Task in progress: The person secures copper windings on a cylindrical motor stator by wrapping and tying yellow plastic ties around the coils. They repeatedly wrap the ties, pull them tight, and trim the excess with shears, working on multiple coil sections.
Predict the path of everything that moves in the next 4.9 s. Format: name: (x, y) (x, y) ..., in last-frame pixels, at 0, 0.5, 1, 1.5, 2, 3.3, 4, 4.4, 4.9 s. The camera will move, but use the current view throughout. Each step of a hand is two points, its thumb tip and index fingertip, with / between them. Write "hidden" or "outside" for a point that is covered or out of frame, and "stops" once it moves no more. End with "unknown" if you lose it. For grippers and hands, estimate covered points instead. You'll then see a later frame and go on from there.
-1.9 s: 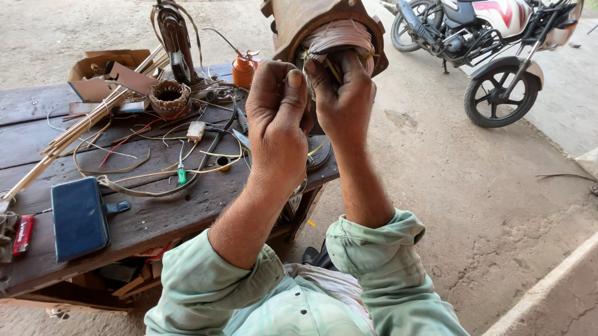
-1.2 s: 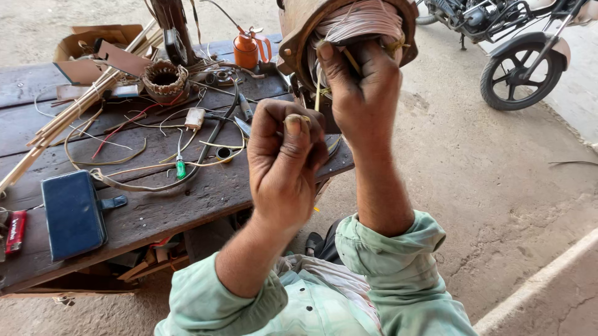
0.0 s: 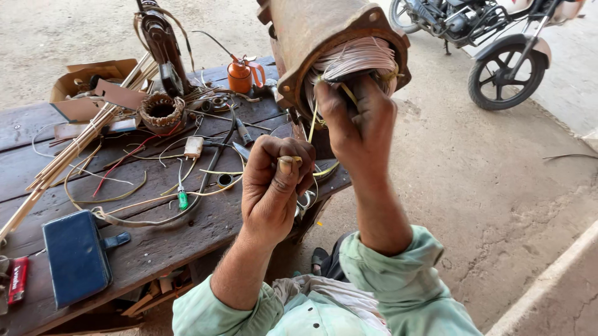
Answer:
long yellow plastic tie: (313, 121) (319, 96) (324, 96) (312, 112) (313, 107) (374, 107) (350, 153) (332, 168) (308, 157)
left hand: (286, 159)/(288, 161) (319, 115)/(314, 65) (318, 115)/(322, 63) (310, 122)/(292, 68) (315, 128)/(315, 64) (312, 99)/(307, 95) (332, 159)/(337, 141) (332, 148)/(345, 129) (322, 141)/(324, 138)
right hand: (326, 89)/(329, 92) (342, 81)/(335, 87) (341, 78)/(331, 89) (322, 86)/(327, 92) (326, 87)/(328, 89) (351, 120)/(369, 122) (363, 185)/(384, 186) (333, 214)/(354, 209) (330, 158)/(332, 142)

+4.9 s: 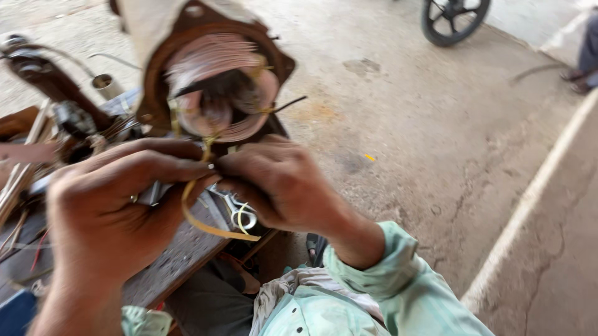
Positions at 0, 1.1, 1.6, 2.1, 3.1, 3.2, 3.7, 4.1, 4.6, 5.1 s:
long yellow plastic tie: (190, 191) (157, 128) (112, 230) (178, 192) (162, 158) (160, 157) (180, 152) (192, 187) (216, 125) (203, 132)
left hand: (199, 170)/(196, 167) (145, 138)/(129, 152) (155, 198)/(158, 189) (208, 162)/(183, 155) (172, 107)/(146, 99) (171, 105)/(149, 96) (168, 108)/(141, 100) (184, 167)/(173, 156) (189, 197)/(211, 155) (225, 169)/(224, 141)
right hand: (223, 181)/(219, 164) (261, 97)/(284, 103) (261, 124)/(251, 141) (244, 134)/(255, 132) (212, 153)/(241, 141) (203, 147)/(236, 128) (203, 132)/(226, 117) (275, 140)/(255, 115) (298, 132)/(273, 113) (256, 189)/(242, 158)

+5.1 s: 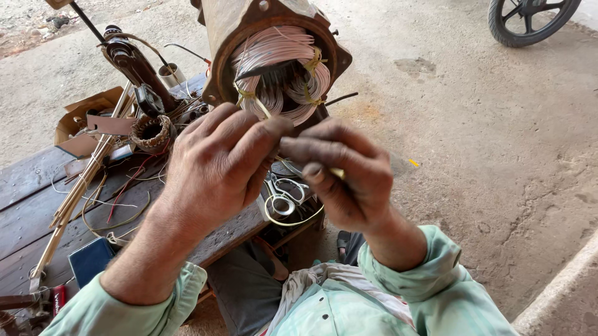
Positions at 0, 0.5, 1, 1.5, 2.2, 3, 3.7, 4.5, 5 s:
long yellow plastic tie: (264, 110) (271, 173) (286, 132) (303, 114) (271, 131) (227, 106) (269, 104) (320, 156) (334, 170)
left hand: (279, 147)/(281, 120) (264, 164)/(271, 153) (275, 168)/(288, 155) (269, 131)/(267, 113) (216, 110)/(207, 107) (188, 144)/(214, 145) (245, 122)/(226, 113) (244, 134)/(244, 119) (250, 154)/(252, 145)
right hand: (307, 165)/(297, 136) (269, 173)/(252, 123) (294, 134)/(301, 124) (300, 121)/(312, 111) (318, 147)/(326, 142) (360, 125)/(329, 144) (304, 182)/(328, 158) (301, 203)/(298, 195) (285, 203)/(276, 193)

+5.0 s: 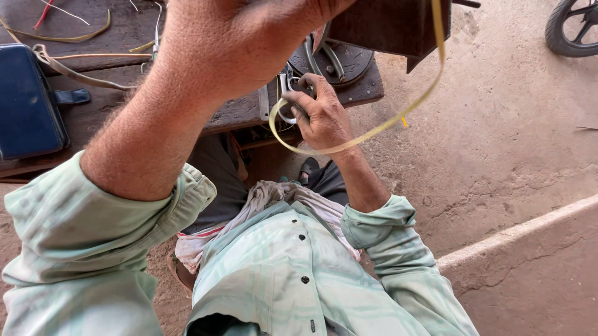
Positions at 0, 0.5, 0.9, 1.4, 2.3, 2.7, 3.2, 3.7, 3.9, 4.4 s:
long yellow plastic tie: (425, 93) (432, 65) (440, 36) (332, 65) outside outside (200, 68) (213, 48) (215, 48) outside
large steel shears: (286, 89) (297, 101) (313, 116) (328, 131) (394, 82) (389, 66) (306, 102) (282, 56) (282, 56) (275, 50)
right hand: (293, 107)/(287, 91) (298, 148)/(286, 132) (288, 100)/(288, 82) (316, 146)/(327, 149) (427, 157)/(391, 112) (410, 143)/(381, 125) (306, 139)/(320, 136) (282, 94)/(297, 83) (277, 119)/(278, 96) outside

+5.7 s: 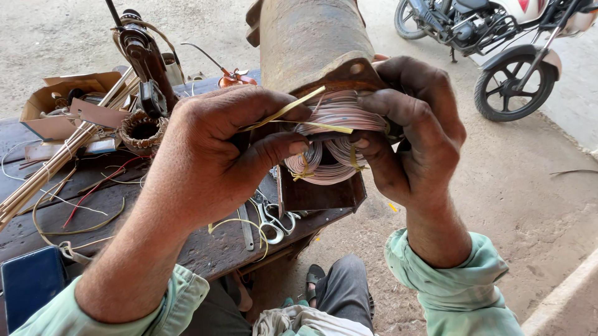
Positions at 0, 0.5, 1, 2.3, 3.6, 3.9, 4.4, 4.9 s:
long yellow plastic tie: (271, 118) (336, 144) (202, 163) (218, 302) (467, 319) (422, 220) (337, 166) (348, 163)
short yellow plastic tie piece: (322, 126) (344, 138) hidden (164, 252) (171, 251) stops
left hand: (303, 143)/(301, 116) (291, 153)/(302, 130) (231, 156)/(237, 152) (179, 251)/(198, 254) (301, 223)/(270, 176) (297, 222)/(272, 182) (292, 215)/(271, 179) (305, 157)/(261, 83)
right hand: (348, 137)/(368, 93) (352, 138)/(366, 96) (404, 195)/(433, 163) (236, 286)/(234, 260) (510, 226)/(507, 219) (511, 193)/(516, 190) (354, 161)/(386, 152) (343, 155)/(370, 145)

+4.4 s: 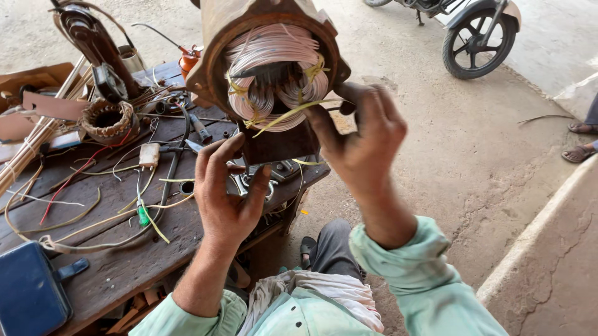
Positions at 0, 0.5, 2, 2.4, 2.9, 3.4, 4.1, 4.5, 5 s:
long yellow plastic tie: (294, 112) (304, 107) (376, 83) (360, 90) (319, 189) (302, 143) (342, 158) (333, 134) (327, 124)
left hand: (262, 168)/(236, 135) (260, 102)/(202, 26) (245, 127)/(187, 77) (237, 128)/(188, 86) (264, 136)/(220, 94) (308, 168)/(306, 148) (354, 215)/(368, 201) (311, 151)/(299, 130) (352, 194)/(339, 160)
right hand: (309, 105)/(337, 92) (298, 100)/(320, 85) (383, 108)/(395, 97) (347, 91)/(356, 89) (324, 96)/(324, 91) (329, 105)/(329, 100) (339, 154)/(333, 138) (363, 123)/(371, 113) (342, 88)/(332, 75)

